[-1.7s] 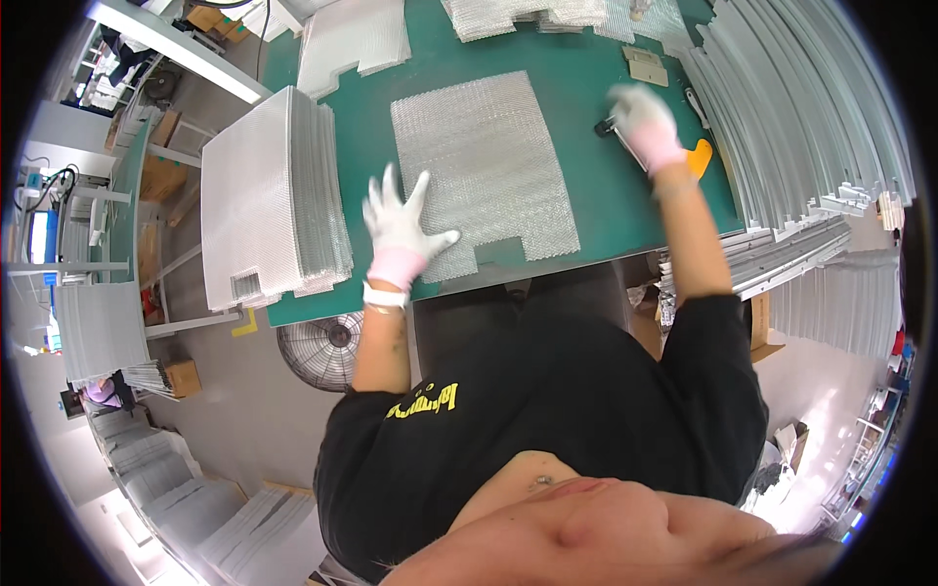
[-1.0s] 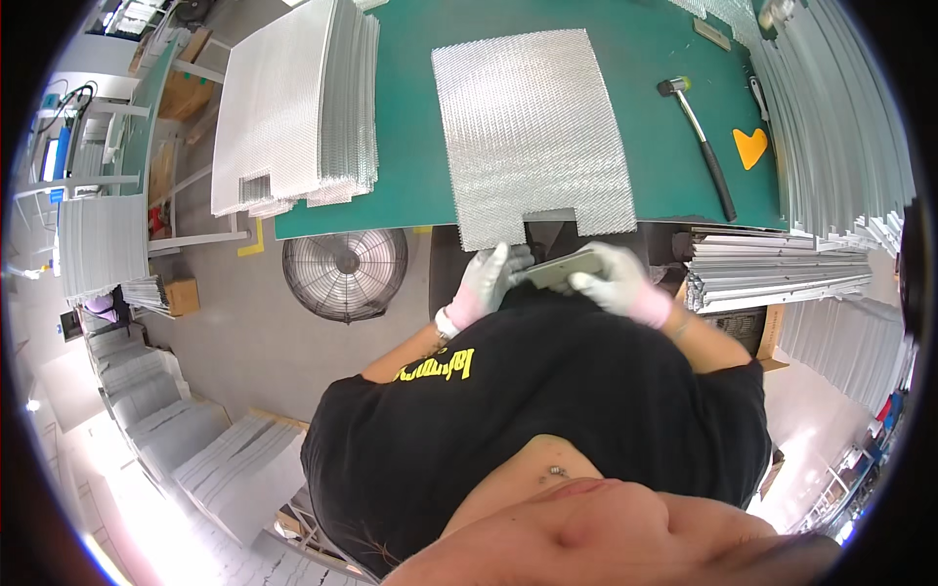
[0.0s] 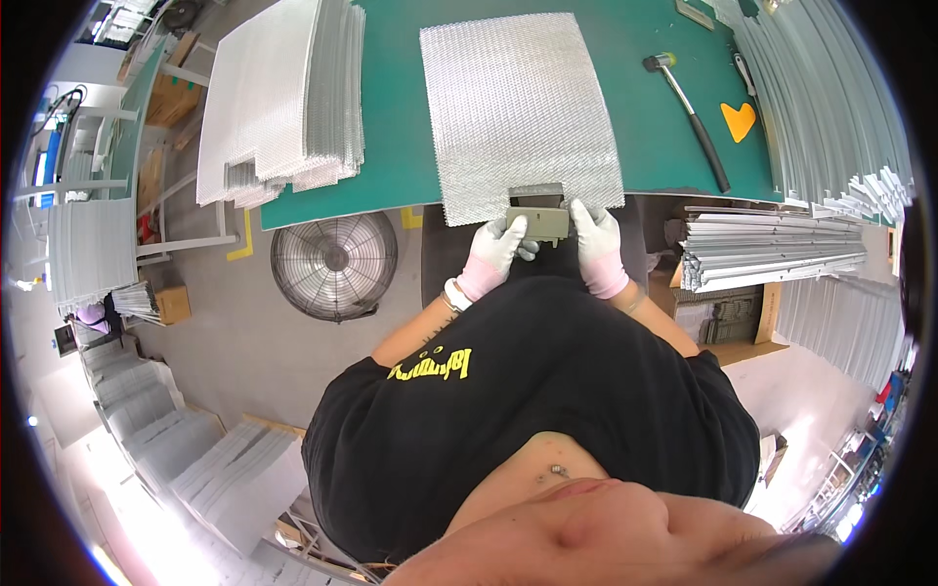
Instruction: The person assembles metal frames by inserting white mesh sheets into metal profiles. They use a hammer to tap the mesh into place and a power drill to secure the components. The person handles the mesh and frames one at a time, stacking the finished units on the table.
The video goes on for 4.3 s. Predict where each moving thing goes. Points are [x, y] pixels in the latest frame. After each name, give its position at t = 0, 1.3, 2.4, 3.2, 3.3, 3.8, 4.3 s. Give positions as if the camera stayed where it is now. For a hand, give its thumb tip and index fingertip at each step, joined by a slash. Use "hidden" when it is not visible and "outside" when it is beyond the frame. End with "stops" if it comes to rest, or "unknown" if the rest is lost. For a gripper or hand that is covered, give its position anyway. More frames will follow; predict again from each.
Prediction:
notched silver mesh panel: [519, 111] [529, 137] [522, 83] [522, 83] [522, 83] [521, 41] [489, 43]
olive handle plate: [538, 223] [584, 232] [516, 152] [516, 152] [516, 152] [514, 99] [495, 100]
folding metal frame profile: hidden hidden [546, 213] [627, 246] [624, 262] [614, 214] [615, 199]
left hand: [520, 217]/[533, 224] [587, 207]/[600, 166] [262, 211]/[316, 202] [548, 211]/[561, 203] [576, 197]/[597, 186] [596, 105]/[607, 101] [579, 95]/[589, 93]
right hand: [573, 199]/[563, 209] [602, 202]/[594, 195] [734, 226]/[703, 205] [621, 137]/[602, 142] [614, 179]/[607, 158] [621, 209]/[623, 169] [612, 183]/[611, 141]

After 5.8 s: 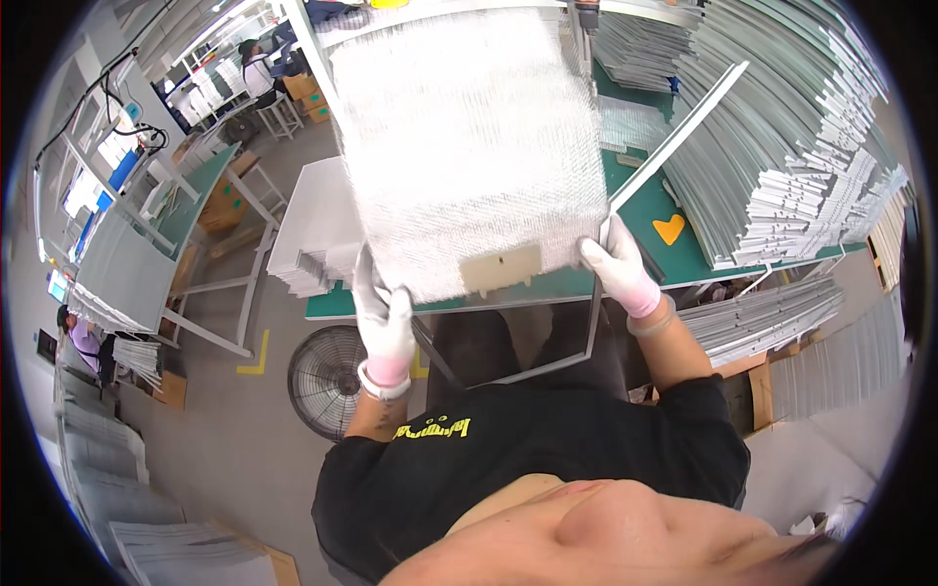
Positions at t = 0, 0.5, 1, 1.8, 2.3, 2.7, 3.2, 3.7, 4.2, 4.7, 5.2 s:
notched silver mesh panel: [476, 154] [510, 71] [509, 125] [518, 134] [515, 173] [512, 223] [516, 227] [543, 339] [519, 210] stops
olive handle plate: [500, 268] [518, 165] [517, 231] [522, 233] [521, 262] [520, 293] [518, 272] [518, 269] stops
folding metal frame profile: [528, 372] [518, 275] [520, 278] [514, 270] [516, 272] [519, 287] [513, 252] [534, 305] [508, 195] [503, 196] [499, 194]
left hand: [400, 284]/[371, 250] [439, 171]/[437, 162] [453, 236]/[451, 220] [425, 175]/[422, 177] [433, 215]/[427, 203] [453, 259]/[442, 238] [411, 199]/[409, 182] [435, 367]/[471, 359] [434, 172]/[429, 163] [443, 173]/[434, 150] [441, 160]/[415, 147]
right hand: [580, 240]/[572, 210] [585, 143]/[587, 128] [581, 212]/[573, 196] [604, 161]/[607, 154] [594, 199]/[593, 176] [575, 236]/[577, 220] [606, 152]/[601, 147] [659, 335]/[651, 317] [599, 160]/[592, 120] [545, 153]/[509, 134] [524, 147]/[483, 127]

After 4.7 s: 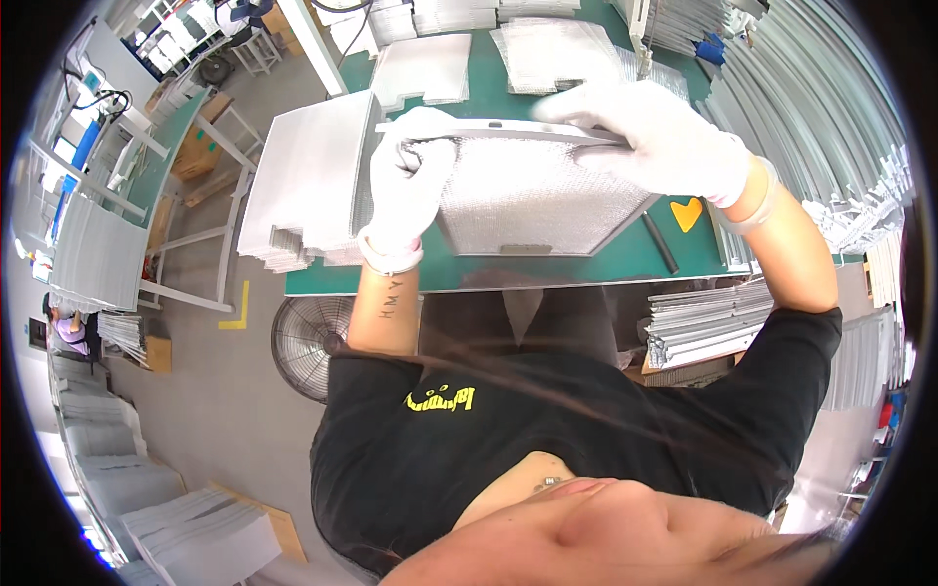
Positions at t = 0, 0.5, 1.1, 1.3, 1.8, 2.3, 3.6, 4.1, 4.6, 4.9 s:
notched silver mesh panel: [531, 193] [525, 188] [523, 186] [529, 185] [529, 193] [571, 203] [513, 190] [494, 195] [502, 188] [507, 182]
olive handle plate: [525, 249] [513, 253] [509, 252] [515, 253] [523, 255] hidden [437, 178] [427, 186] [432, 174] [441, 170]
folding metal frame profile: [531, 190] [524, 185] [522, 183] [529, 182] [529, 190] [571, 203] [514, 185] [494, 192] [502, 186] [507, 179]
black-handled hammer: [655, 237] [655, 237] [655, 237] [655, 237] [655, 237] [647, 221] [779, 233] [679, 235] stops
left hand: [450, 147]/[439, 117] [447, 128]/[413, 109] [435, 130]/[403, 100] [437, 127]/[420, 102] [423, 134]/[411, 114] [625, 172]/[654, 139] [646, 222]/[646, 171] [656, 230]/[649, 187] [655, 210]/[645, 204] [658, 208]/[643, 199]
right hand: [593, 145]/[551, 113] [565, 131]/[514, 99] [568, 141]/[513, 107] [569, 138]/[510, 102] [587, 138]/[539, 99] [645, 229]/[652, 213] [740, 282]/[759, 227] [680, 135]/[684, 108] unknown

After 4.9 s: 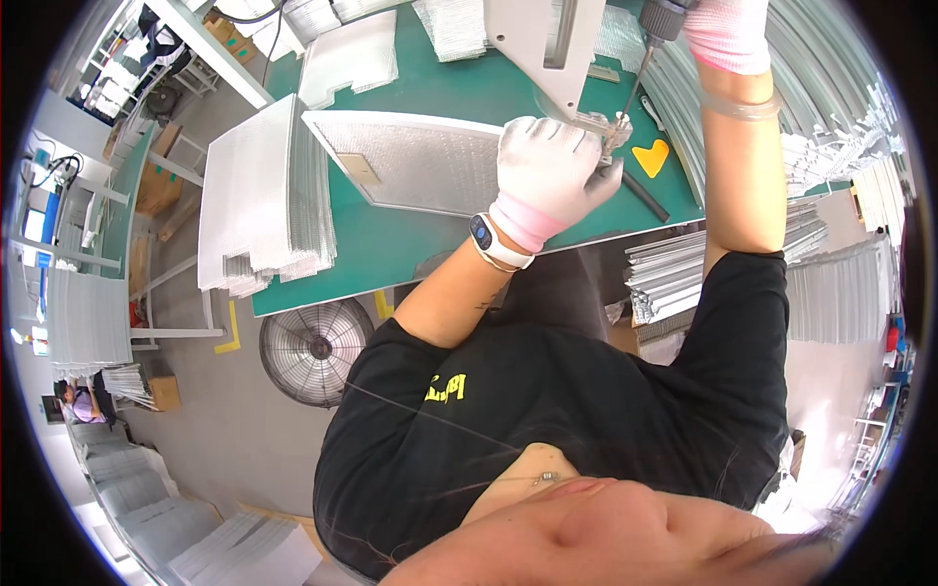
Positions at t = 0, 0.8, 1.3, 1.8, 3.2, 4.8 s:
notched silver mesh panel: [432, 164] [422, 155] [430, 156] [466, 230] [553, 302] [459, 184]
olive handle plate: [359, 168] [365, 156] [368, 156] [399, 159] hidden hidden
folding metal frame profile: [432, 161] [422, 155] [430, 156] [466, 230] [553, 299] [459, 184]
power drill with screw feeder: [645, 29] [601, 55] [598, 83] [625, 43] [558, 124] hidden
left hand: [610, 163]/[590, 156] [603, 165]/[605, 142] [605, 169]/[599, 139] [518, 322]/[513, 314] [533, 279]/[525, 255] [404, 49]/[382, 60]

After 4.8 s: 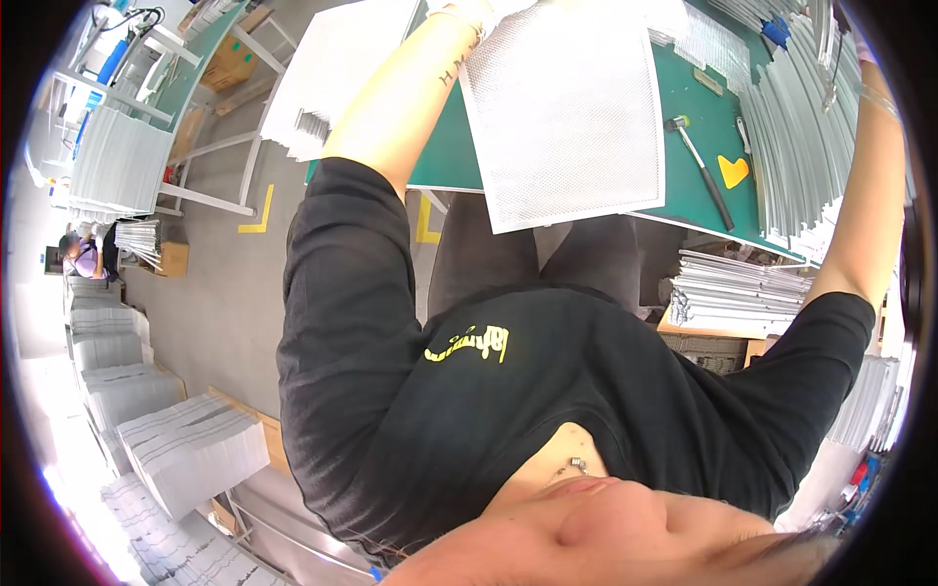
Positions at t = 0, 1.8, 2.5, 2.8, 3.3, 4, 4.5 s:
fine notched mesh sheet: hidden [485, 36] [396, 84] [353, 34] [577, 147] [552, 142] [552, 142]
left hand: outside [491, 170]/[476, 113] [411, 182]/[375, 134] [303, 172]/[256, 154] [415, 113]/[423, 86] [374, 144]/[385, 112] [437, 197]/[432, 154]

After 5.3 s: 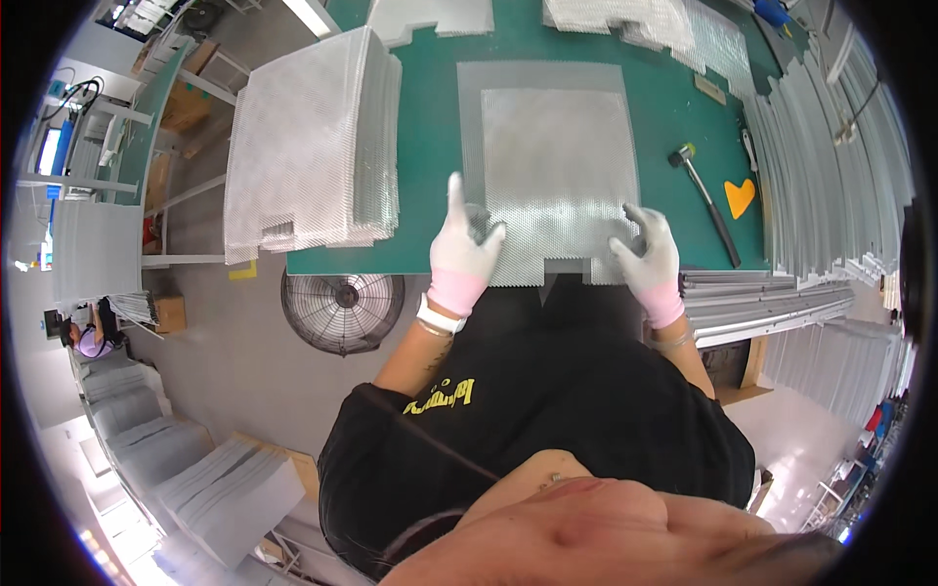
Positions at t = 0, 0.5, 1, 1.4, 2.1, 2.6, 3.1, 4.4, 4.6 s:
thin translucent mesh sheet: [545, 164] [570, 182] stops
coarse notched mesh sheet: [616, 15] [616, 15] [616, 15] [616, 15] outside [565, 27] [444, 65] [465, 118] [476, 119]
left hand: [501, 235]/[456, 182] [516, 227]/[491, 185] [515, 232]/[492, 190] [515, 235]/[496, 200] [523, 82]/[539, 73] [491, 60]/[491, 40] [393, 169]/[389, 151] [414, 222]/[412, 192] [415, 206]/[412, 172]
right hand: [617, 241]/[629, 206] [619, 241]/[634, 205] [616, 244]/[631, 209] [621, 245]/[632, 210] outside [659, 88]/[672, 51] [632, 12]/[644, 3] outside outside

